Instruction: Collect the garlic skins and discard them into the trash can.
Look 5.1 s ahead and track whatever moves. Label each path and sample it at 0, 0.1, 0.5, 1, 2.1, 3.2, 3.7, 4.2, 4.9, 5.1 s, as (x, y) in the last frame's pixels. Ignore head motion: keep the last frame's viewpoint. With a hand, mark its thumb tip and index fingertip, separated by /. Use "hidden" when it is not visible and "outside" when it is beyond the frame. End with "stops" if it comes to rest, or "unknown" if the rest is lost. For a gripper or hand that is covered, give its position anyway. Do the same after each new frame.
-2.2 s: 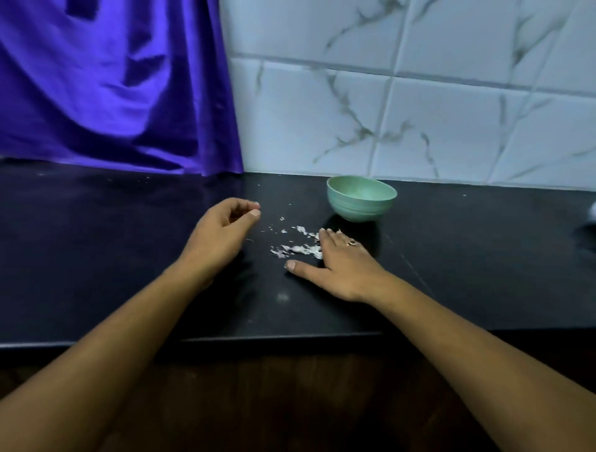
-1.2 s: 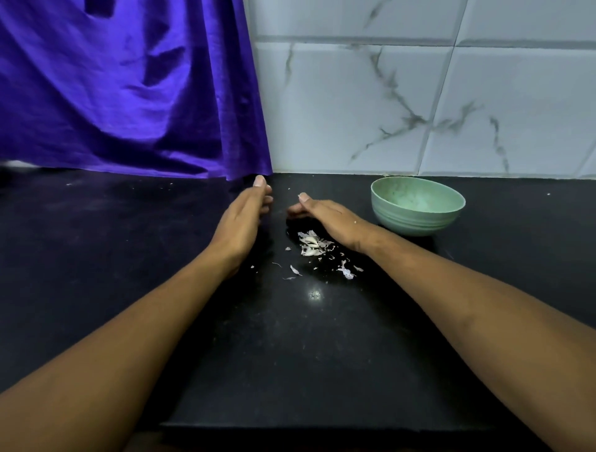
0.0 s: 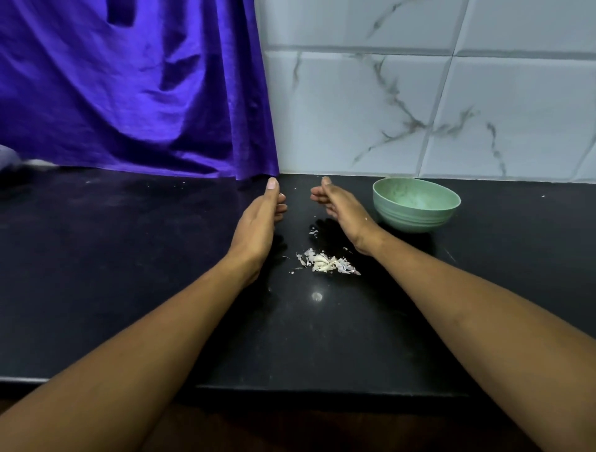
pile of white garlic skins: (325, 264) (325, 264) (326, 265) (326, 270) (328, 271) (336, 273) (336, 273) (336, 273) (345, 292) (352, 305)
left hand: (273, 180)/(289, 197) (271, 179)/(289, 196) (282, 178)/(297, 197) (287, 185)/(307, 201) (294, 184)/(313, 203) (305, 192)/(321, 208) (302, 191)/(318, 208) (291, 188)/(310, 206) (327, 209)/(357, 235) (301, 210)/(341, 225)
right hand: (321, 181)/(307, 194) (315, 176)/(301, 193) (334, 197)/(301, 233) (353, 198)/(323, 229) (356, 194)/(317, 234) (332, 241)/(345, 229) (343, 222)/(362, 234) (354, 198)/(333, 212) (422, 208)/(372, 227) (414, 209)/(370, 234)

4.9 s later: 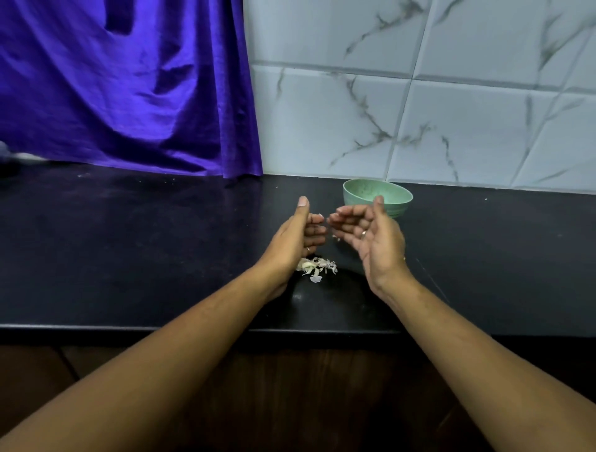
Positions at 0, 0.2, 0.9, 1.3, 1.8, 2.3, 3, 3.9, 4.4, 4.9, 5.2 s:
left hand: (303, 198)/(327, 221) (282, 197)/(313, 211) (278, 188)/(300, 209) (307, 199)/(325, 217) (285, 204)/(304, 213) (287, 210)/(301, 220) (275, 211)/(291, 225) (287, 211)/(299, 223) (309, 246)/(296, 250) (289, 235)/(292, 246) (315, 252)/(321, 252)
right hand: (377, 199)/(338, 214) (372, 201)/(338, 221) (334, 199)/(307, 228) (381, 196)/(346, 215) (352, 199)/(314, 225) (368, 184)/(339, 207) (354, 196)/(323, 218) (335, 240)/(316, 245) (363, 226)/(330, 241) (332, 274)/(328, 247) (331, 290)/(337, 246)

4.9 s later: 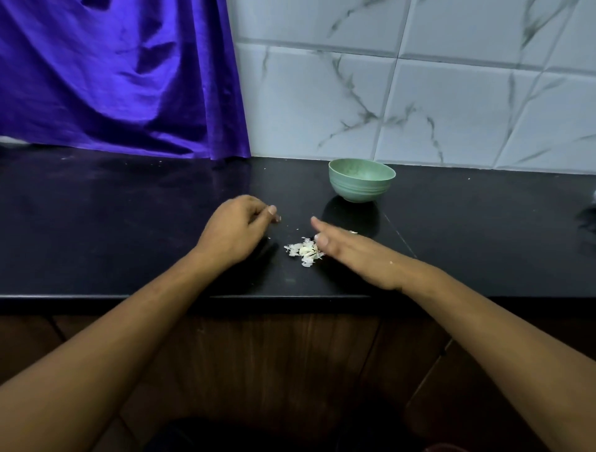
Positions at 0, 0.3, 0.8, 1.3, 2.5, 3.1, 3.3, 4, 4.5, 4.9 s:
pile of white garlic skins: (305, 251) (305, 250) (305, 254) (302, 256) (301, 259) (298, 263) (300, 264) (302, 270) (299, 277) (299, 282)
left hand: (273, 210)/(277, 220) (298, 224)/(304, 226) (294, 228)/(296, 224) (279, 228)/(271, 221) (293, 262)/(275, 237) (284, 265)/(277, 241) (290, 270)/(298, 249) (285, 271)/(322, 337) (257, 261)/(319, 319) (256, 258)/(320, 318)
right hand: (313, 242)/(312, 222) (313, 259)/(322, 221) (316, 233)/(306, 211) (302, 238)/(289, 239) (303, 298)/(306, 240) (307, 276)/(297, 243) (305, 267)/(303, 235) (327, 193)/(296, 229) (314, 188)/(271, 244) (326, 185)/(280, 239)

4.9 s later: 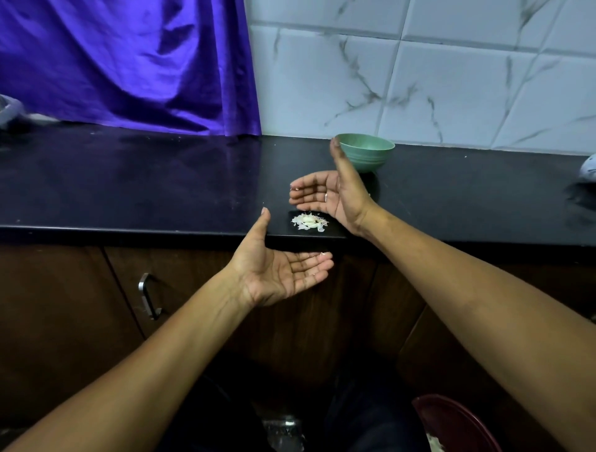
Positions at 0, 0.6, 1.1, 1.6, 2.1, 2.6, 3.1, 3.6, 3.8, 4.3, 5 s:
pile of white garlic skins: (309, 222) (303, 249) (304, 261) (303, 261) (303, 261) (302, 262) (303, 262) (307, 280) (331, 309) (434, 355) hidden
left hand: (273, 203)/(325, 257) (272, 206)/(326, 244) (276, 207)/(324, 244) (272, 209)/(323, 245) (272, 207)/(323, 247) (273, 208)/(324, 243) (276, 209)/(325, 250) (304, 239)/(330, 268) (336, 285)/(354, 298) (437, 345)/(456, 355) (458, 436)/(462, 441)
right hand: (332, 143)/(292, 192) (323, 151)/(276, 211) (370, 123)/(314, 163) (323, 150)/(282, 205) (336, 150)/(293, 207) (335, 148)/(294, 199) (346, 158)/(299, 214) (375, 175)/(317, 227) (405, 211)/(349, 258) (506, 313)/(466, 328) (499, 443)/(478, 447)

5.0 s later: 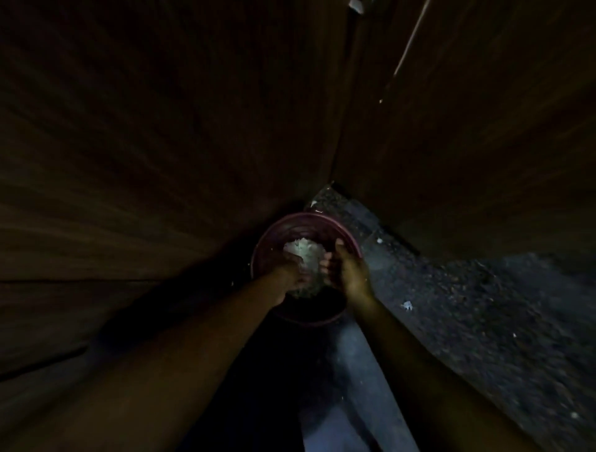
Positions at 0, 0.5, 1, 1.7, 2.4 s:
left hand: (298, 267)/(305, 263) (304, 249)/(300, 249) (297, 247)/(298, 244) (150, 293)/(180, 266) unknown
right hand: (335, 240)/(320, 257) (328, 236)/(315, 248) (324, 251)/(322, 250) (190, 209)/(212, 246) unknown

